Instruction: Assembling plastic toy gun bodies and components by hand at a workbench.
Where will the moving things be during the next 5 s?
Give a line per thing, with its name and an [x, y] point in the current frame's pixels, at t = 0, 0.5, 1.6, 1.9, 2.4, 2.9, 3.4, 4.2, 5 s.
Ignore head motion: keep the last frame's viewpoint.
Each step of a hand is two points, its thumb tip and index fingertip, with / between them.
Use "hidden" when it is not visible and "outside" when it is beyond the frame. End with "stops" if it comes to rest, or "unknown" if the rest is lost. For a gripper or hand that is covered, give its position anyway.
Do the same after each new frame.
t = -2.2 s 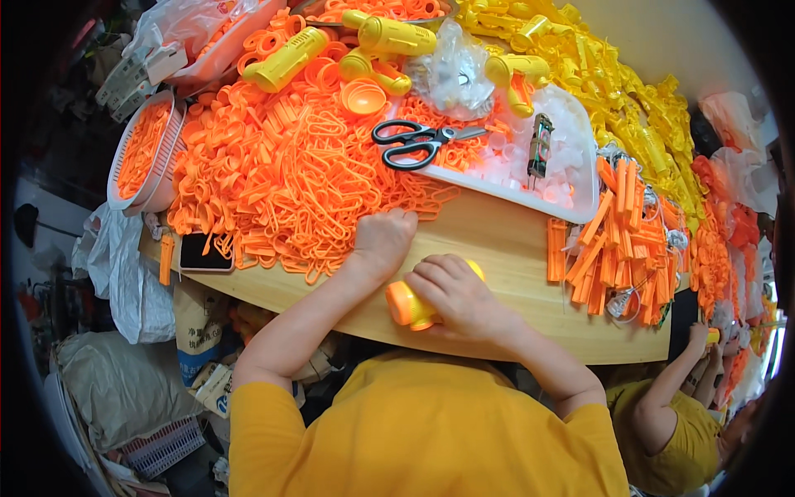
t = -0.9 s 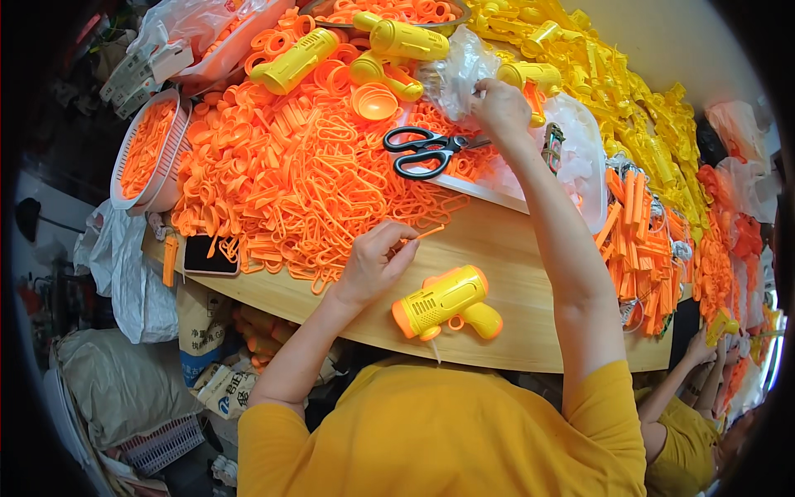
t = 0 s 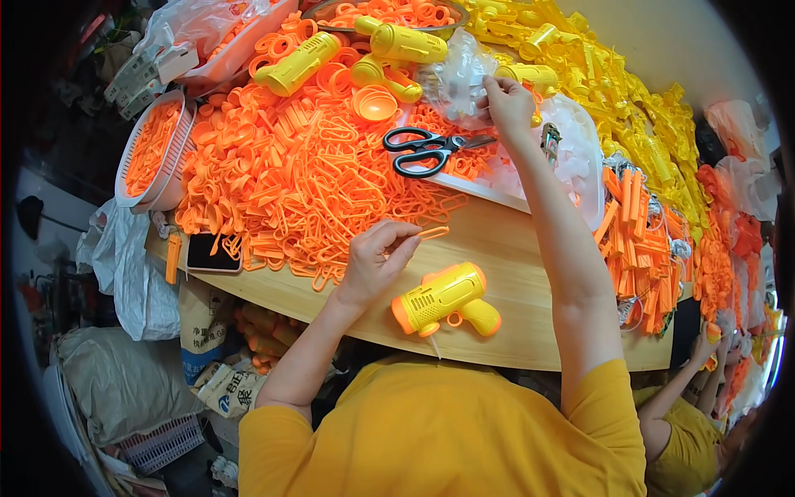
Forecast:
orange oval loop frame: [430, 234] [425, 227] [460, 274] [459, 275] [463, 273] [447, 272] [444, 279] [440, 290] [439, 290]
small silver label insert: hidden [496, 114] [460, 275] [459, 275] [463, 273] hidden hidden [442, 290] [442, 290]
left hand: [414, 241]/[415, 231] [404, 237]/[410, 225] [436, 269]/[443, 257] [434, 270]/[441, 258] [437, 262]/[440, 249] [446, 282]/[446, 263] [444, 297]/[453, 278] [433, 293]/[436, 268] [429, 295]/[436, 271]
right hand: [486, 77]/[482, 84] [511, 104]/[504, 103] [481, 284]/[477, 266] [483, 284]/[479, 266] [484, 288]/[498, 269] [468, 299]/[486, 263] [457, 297]/[464, 264] [457, 286]/[465, 273] [455, 289]/[455, 282]

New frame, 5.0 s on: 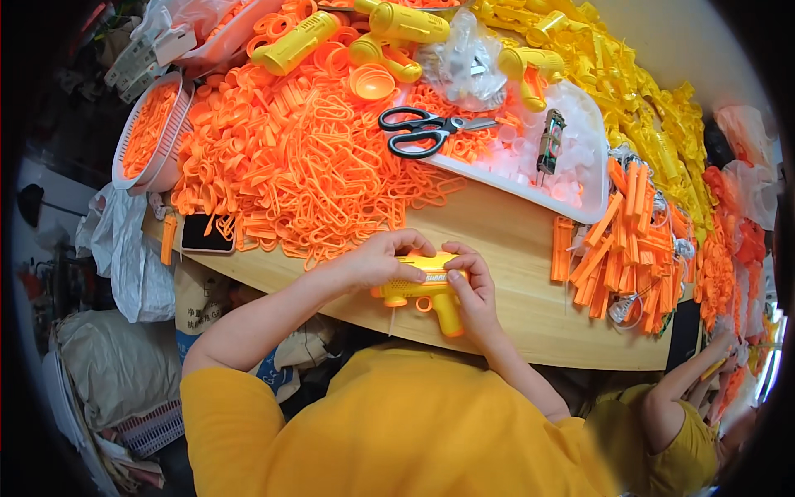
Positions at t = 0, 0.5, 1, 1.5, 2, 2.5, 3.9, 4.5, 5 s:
yellow toy gun with orange ends: [422, 277] [320, 309] hidden hidden hidden hidden hidden hidden hidden
yellow toy gun body: [297, 48] [297, 48] [297, 48] [288, 48] [458, 252] [494, 285] [454, 321] [440, 335] [438, 342]
orange oval loop frame: [432, 277] [318, 307] hidden hidden hidden hidden hidden hidden hidden
small silver label insert: [435, 277] [318, 307] hidden hidden hidden hidden hidden hidden hidden
orange muzzle ring: hidden hidden hidden hidden hidden hidden [430, 293] [417, 299] [417, 329]
left hand: [422, 281]/[430, 257] [314, 338]/[322, 288] [277, 94]/[245, 65] [292, 82]/[261, 53] [342, 77]/[330, 62] [315, 72]/[311, 63] [424, 322]/[448, 275] [439, 305]/[435, 300] [432, 305]/[460, 284]
right hand: [449, 276]/[448, 270] [475, 261]/[470, 253] [459, 266]/[459, 262] [448, 259]/[452, 242] [470, 239]/[464, 217] [510, 276]/[496, 246] [431, 336]/[431, 292] [421, 347]/[416, 311] [416, 355]/[413, 319]

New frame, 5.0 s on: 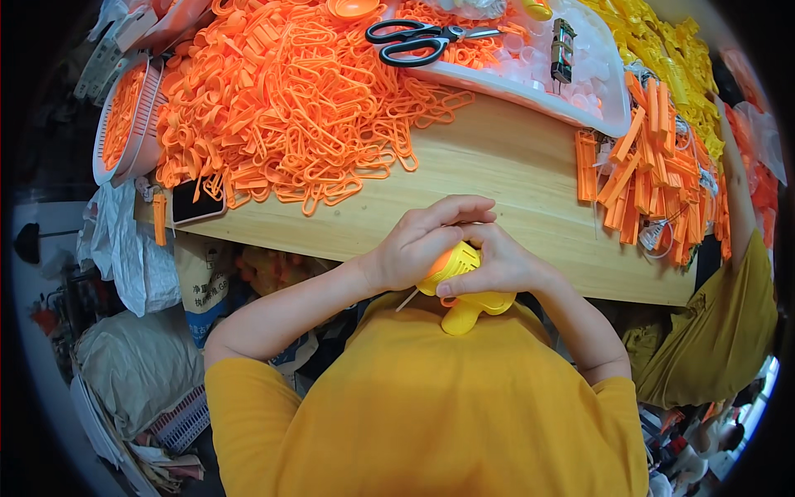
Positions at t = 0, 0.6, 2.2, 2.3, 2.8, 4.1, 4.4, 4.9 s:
yellow toy gun body: [465, 275] [460, 286] [454, 302] [456, 289] [468, 214] [448, 193] [448, 205] [435, 224]
orange muzzle ring: [439, 261] [441, 273] [437, 293] [439, 272] [464, 152] hidden hidden hidden
orange dome cap: hidden hidden hidden hidden hidden [435, 165] [433, 175] [430, 189]
left hand: [454, 230]/[483, 204] [457, 252]/[489, 204] [445, 281]/[473, 236] [450, 261]/[477, 219] [449, 239]/[443, 201] [449, 92]/[438, 117] [486, 134]/[455, 150] [475, 164]/[450, 176]
right hand: [441, 292]/[433, 251] [440, 305]/[437, 243] [435, 331]/[430, 255] [435, 316]/[436, 238] [490, 146]/[448, 164] [411, 208]/[440, 155] [411, 214]/[430, 162] [403, 239]/[421, 189]

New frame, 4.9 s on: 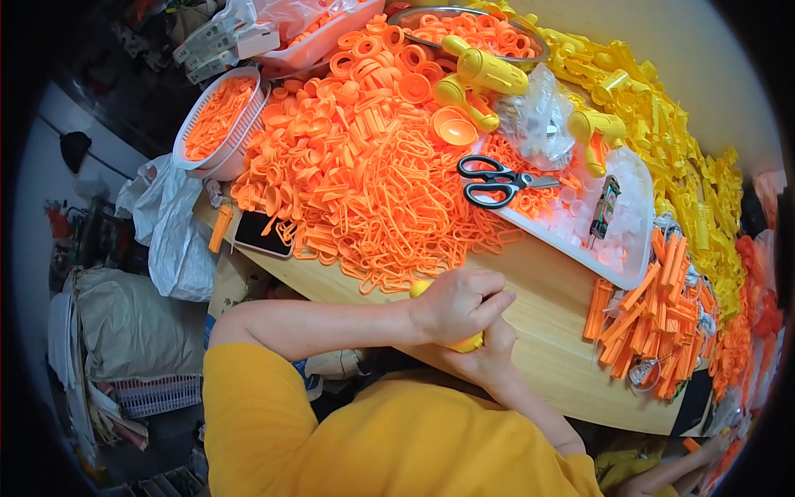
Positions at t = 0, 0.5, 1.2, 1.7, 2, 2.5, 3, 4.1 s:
yellow toy gun body: [465, 335] [462, 326] [484, 324] [486, 353] [494, 342] [510, 343] [511, 329] [478, 350]
orange muzzle ring: hidden hidden hidden [476, 398] [480, 384] [492, 380] [494, 364] [499, 382]
orange dome cap: [470, 310] [464, 317] [499, 291] [497, 304] [513, 297] [532, 304] [531, 287] hidden
orange handle end cap: hidden hidden [433, 263] [443, 312] [457, 288] [485, 283] [482, 267] [415, 333]
small orange sight piece: hidden hidden hidden hidden hidden hidden [363, 100] [485, 310]
left hand: [508, 300]/[487, 303] [332, 150]/[323, 148] [448, 229]/[438, 243] [460, 280]/[460, 294] [468, 255]/[465, 257] [364, 130]/[369, 123] [374, 105]/[373, 95] [490, 328]/[499, 320]
right hand: [436, 339]/[463, 307] [440, 331]/[469, 297] [469, 310]/[494, 282] [495, 319]/[478, 311] [510, 310]/[491, 300] [538, 307]/[512, 303] [548, 311]/[514, 299] [505, 309]/[464, 315]

